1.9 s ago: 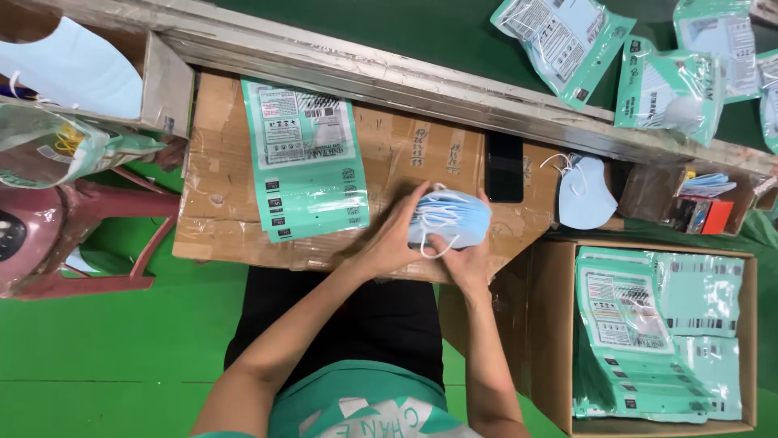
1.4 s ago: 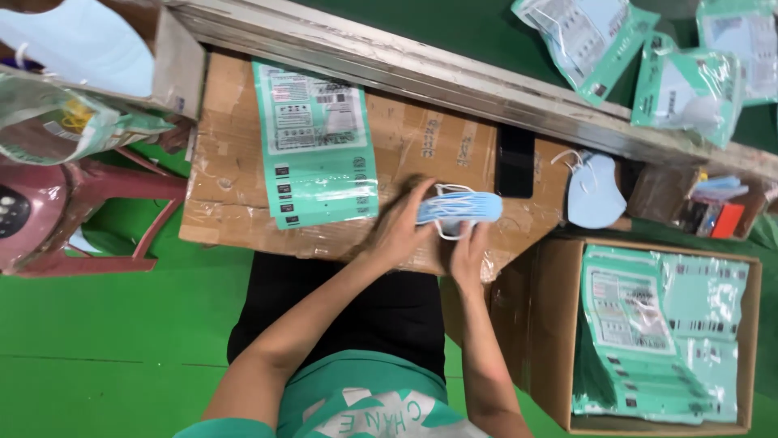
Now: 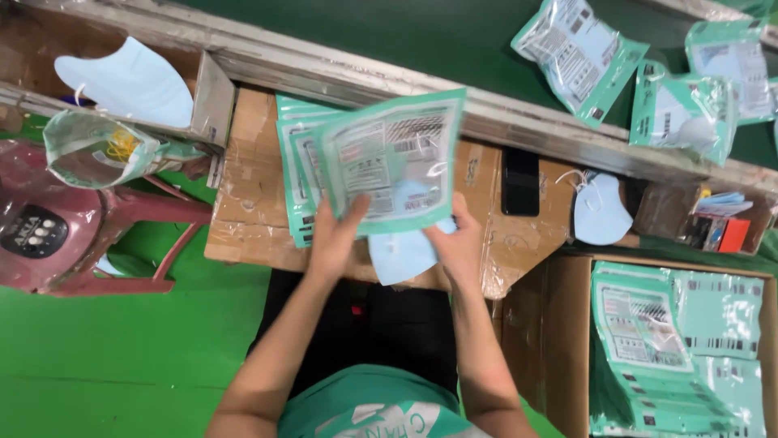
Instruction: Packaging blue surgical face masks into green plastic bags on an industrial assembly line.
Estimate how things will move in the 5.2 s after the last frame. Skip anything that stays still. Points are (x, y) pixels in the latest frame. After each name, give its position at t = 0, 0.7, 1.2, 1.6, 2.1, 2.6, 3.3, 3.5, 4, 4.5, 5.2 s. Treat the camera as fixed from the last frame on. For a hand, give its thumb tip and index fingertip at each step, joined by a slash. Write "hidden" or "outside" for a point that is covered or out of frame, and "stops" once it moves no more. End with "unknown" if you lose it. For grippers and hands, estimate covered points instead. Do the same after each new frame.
stack of blue face masks: (407, 237) (435, 181) (435, 216) (435, 253) (426, 273) (407, 257) (375, 231) (402, 208) outside outside hidden
green plastic mask bag: (395, 164) (408, 177) (430, 246) (434, 253) (427, 267) (423, 257) (371, 225) (395, 201) (454, 14) stops
stack of empty green bags: (304, 170) (304, 170) (304, 170) (304, 170) (304, 170) (304, 170) (304, 170) (304, 170) (304, 170) (304, 170) (331, 145)
left hand: (372, 202)/(353, 176) (423, 239)/(423, 224) (431, 245)/(434, 228) (400, 234)/(398, 227) (407, 237)/(406, 230) (409, 247)/(413, 236) (340, 196)/(343, 195) (368, 170)/(350, 146) (452, 105)/(438, 65) (279, 171)/(262, 144) (260, 201)/(216, 166)
right hand: (422, 216)/(432, 198) (437, 223)/(431, 224) (438, 253)/(446, 244) (494, 228)/(496, 222) (478, 235)/(477, 231) (444, 250)/(448, 239) (494, 225)/(490, 213) (424, 216)/(427, 199) (443, 178)/(447, 162) (433, 181)/(425, 176) (400, 155)/(401, 147)

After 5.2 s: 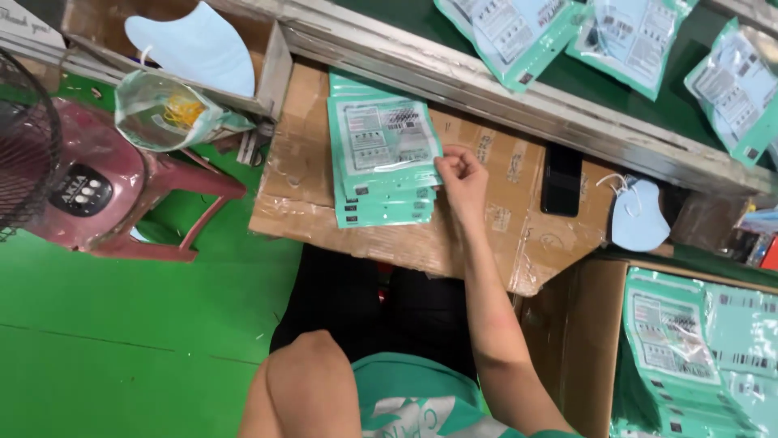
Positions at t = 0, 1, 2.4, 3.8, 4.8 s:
stack of empty green bags: (383, 152) (406, 167) (388, 182) stops
stack of blue face masks: hidden hidden (487, 95) (538, 252) (510, 238)
left hand: (316, 204)/(275, 167) (341, 183)/(320, 148) (464, 105)/(474, 89) (488, 258)/(493, 243) (476, 254)/(473, 207)
right hand: (439, 163)/(440, 156) (410, 199)/(430, 165) (506, 215)/(557, 184) (567, 242)/(562, 235) (512, 243)/(522, 224)

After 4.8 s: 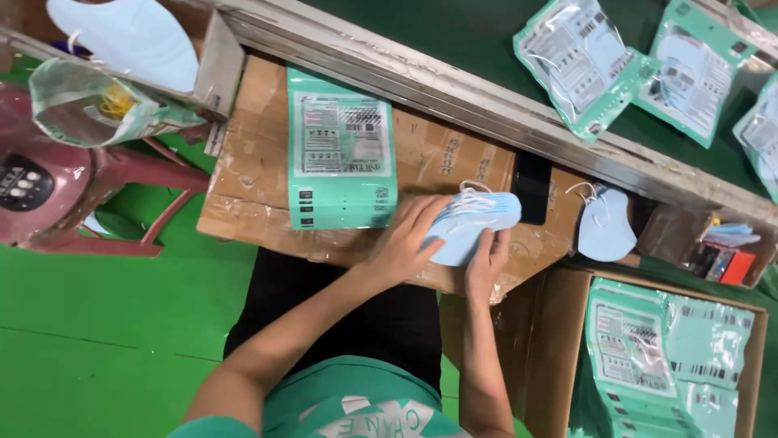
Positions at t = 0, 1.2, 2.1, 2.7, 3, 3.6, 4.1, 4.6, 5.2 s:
stack of blue face masks: (472, 221) (419, 225) (409, 167) (419, 226) (412, 270) (425, 249) hidden hidden hidden
green plastic mask bag: (342, 140) (421, 132) (409, 163) (439, 228) (426, 266) (435, 239) (598, 80) stops
stack of blue face masks: hidden hidden outside outside outside outside outside (489, 235) (461, 240)
left hand: (441, 239)/(438, 189) (363, 207)/(332, 168) (415, 264)/(422, 251) (366, 215)/(371, 201) (364, 228)/(365, 217) (410, 221)/(412, 210) outside (454, 256)/(456, 171) (448, 268)/(444, 195)
right hand: (485, 230)/(496, 211) (448, 201)/(448, 190) (419, 224)/(414, 215) (468, 235)/(489, 216) (469, 234)/(468, 238) (448, 225)/(456, 219) (468, 187)/(484, 162) (461, 246)/(488, 213) (435, 254)/(495, 203)

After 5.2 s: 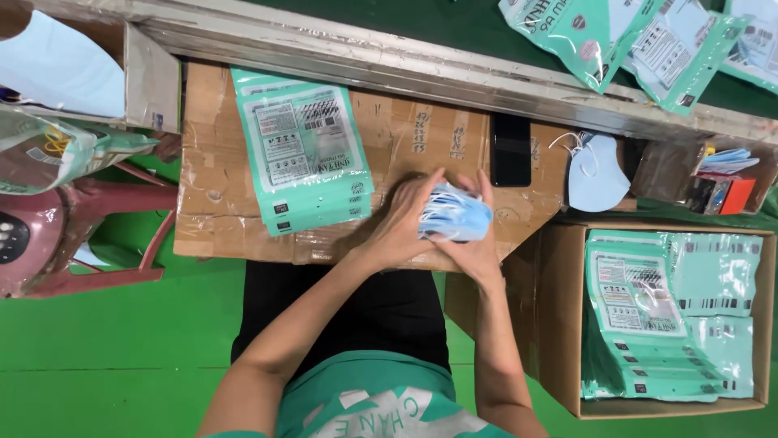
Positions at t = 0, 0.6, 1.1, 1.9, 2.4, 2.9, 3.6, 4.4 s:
stack of blue face masks: (455, 215) (454, 229) (452, 210) (359, 203) (384, 210) (399, 193) (399, 220) (398, 256)
green plastic mask bag: (303, 139) (303, 139) (303, 139) (289, 148) (359, 116) (361, 157) (409, 219) (398, 248)
left hand: (446, 246)/(429, 172) (441, 245)/(418, 170) (433, 230)/(411, 175) (328, 193)/(326, 181) (358, 215)/(350, 209) (380, 205)/(365, 185) (387, 238)/(387, 198) (368, 231)/(366, 222)
right hand: (430, 235)/(483, 172) (434, 239)/(492, 181) (456, 227)/(465, 200) (377, 182)/(383, 161) (397, 189)/(404, 183) (417, 184)/(446, 164) (417, 224)/(431, 212) (436, 221)/(436, 214)

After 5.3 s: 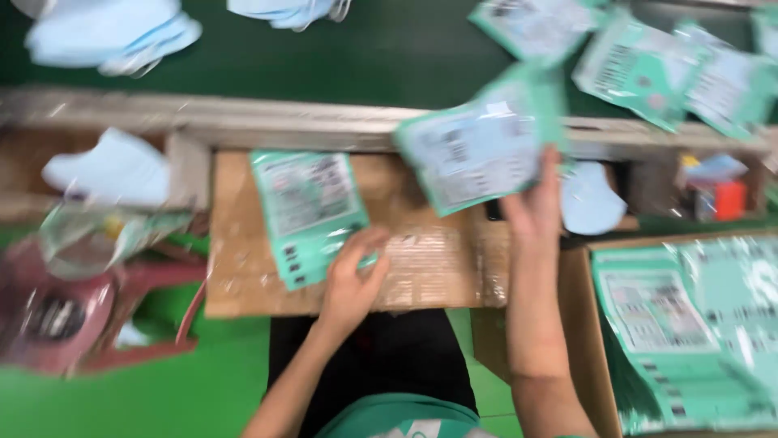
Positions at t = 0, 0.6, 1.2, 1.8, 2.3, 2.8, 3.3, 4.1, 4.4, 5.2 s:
stack of empty green bags: (310, 213) (310, 213) (310, 213) (315, 201) (287, 213) stops
green plastic mask bag: (486, 144) outside hidden hidden hidden hidden hidden hidden hidden hidden
stack of blue face masks: (109, 34) (109, 34) (109, 34) (109, 34) (109, 34) (320, 65) (447, 243) (433, 244) (430, 245) (412, 243)
left hand: (386, 258)/(383, 233) (423, 287)/(426, 264) (379, 273)/(381, 250) (288, 225)/(262, 208) (272, 168)/(223, 125) (334, 86)/(347, 61) (425, 258)/(407, 189) (420, 263)/(389, 202) (423, 268)/(405, 210) (421, 269)/(416, 246)
right hand: (550, 145)/(532, 126) (758, 154)/(743, 151) (425, 194)/(419, 190) (364, 195)/(367, 172) (381, 189)/(374, 171) (414, 191)/(433, 154) (458, 238)/(464, 214) (430, 264)/(461, 207) (423, 263)/(454, 205) (441, 236)/(438, 241)

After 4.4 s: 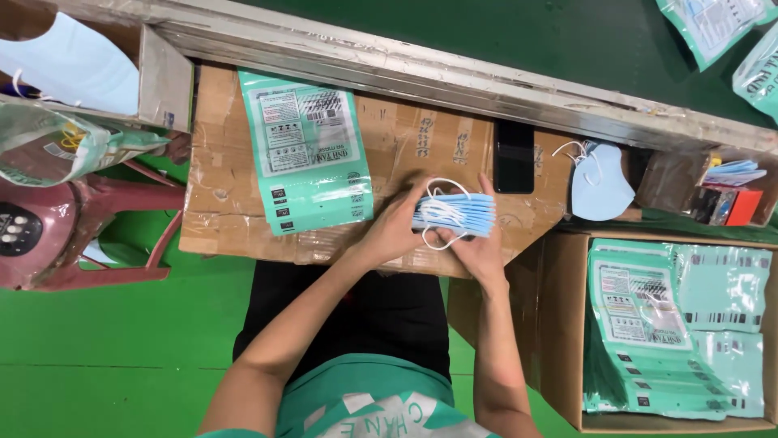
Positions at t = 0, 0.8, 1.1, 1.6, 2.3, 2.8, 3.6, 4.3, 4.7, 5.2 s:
stack of blue face masks: (455, 214) (438, 209) (438, 215) (442, 224) (427, 204) (455, 203) (465, 206) (371, 191) (401, 213) (405, 189)
green plastic mask bag: (305, 140) (305, 140) (305, 140) (305, 140) (305, 140) (305, 140) (305, 140) (305, 134) (359, 143) (345, 130)
left hand: (438, 236)/(430, 171) (437, 237)/(435, 212) (431, 210)/(433, 203) (421, 211)/(417, 218) (385, 189)/(395, 203) (446, 233)/(447, 195) (433, 222)/(422, 169) (338, 182)/(342, 164) (391, 217)/(393, 207) (378, 192)/(370, 177)
right hand: (438, 231)/(484, 175) (465, 206)/(461, 211) (459, 218)/(451, 219) (472, 228)/(466, 217) (504, 221)/(486, 203) (490, 227)/(475, 208) (471, 211)/(474, 194) (385, 175)/(387, 159) (409, 191)/(416, 181) (422, 198)/(425, 181)

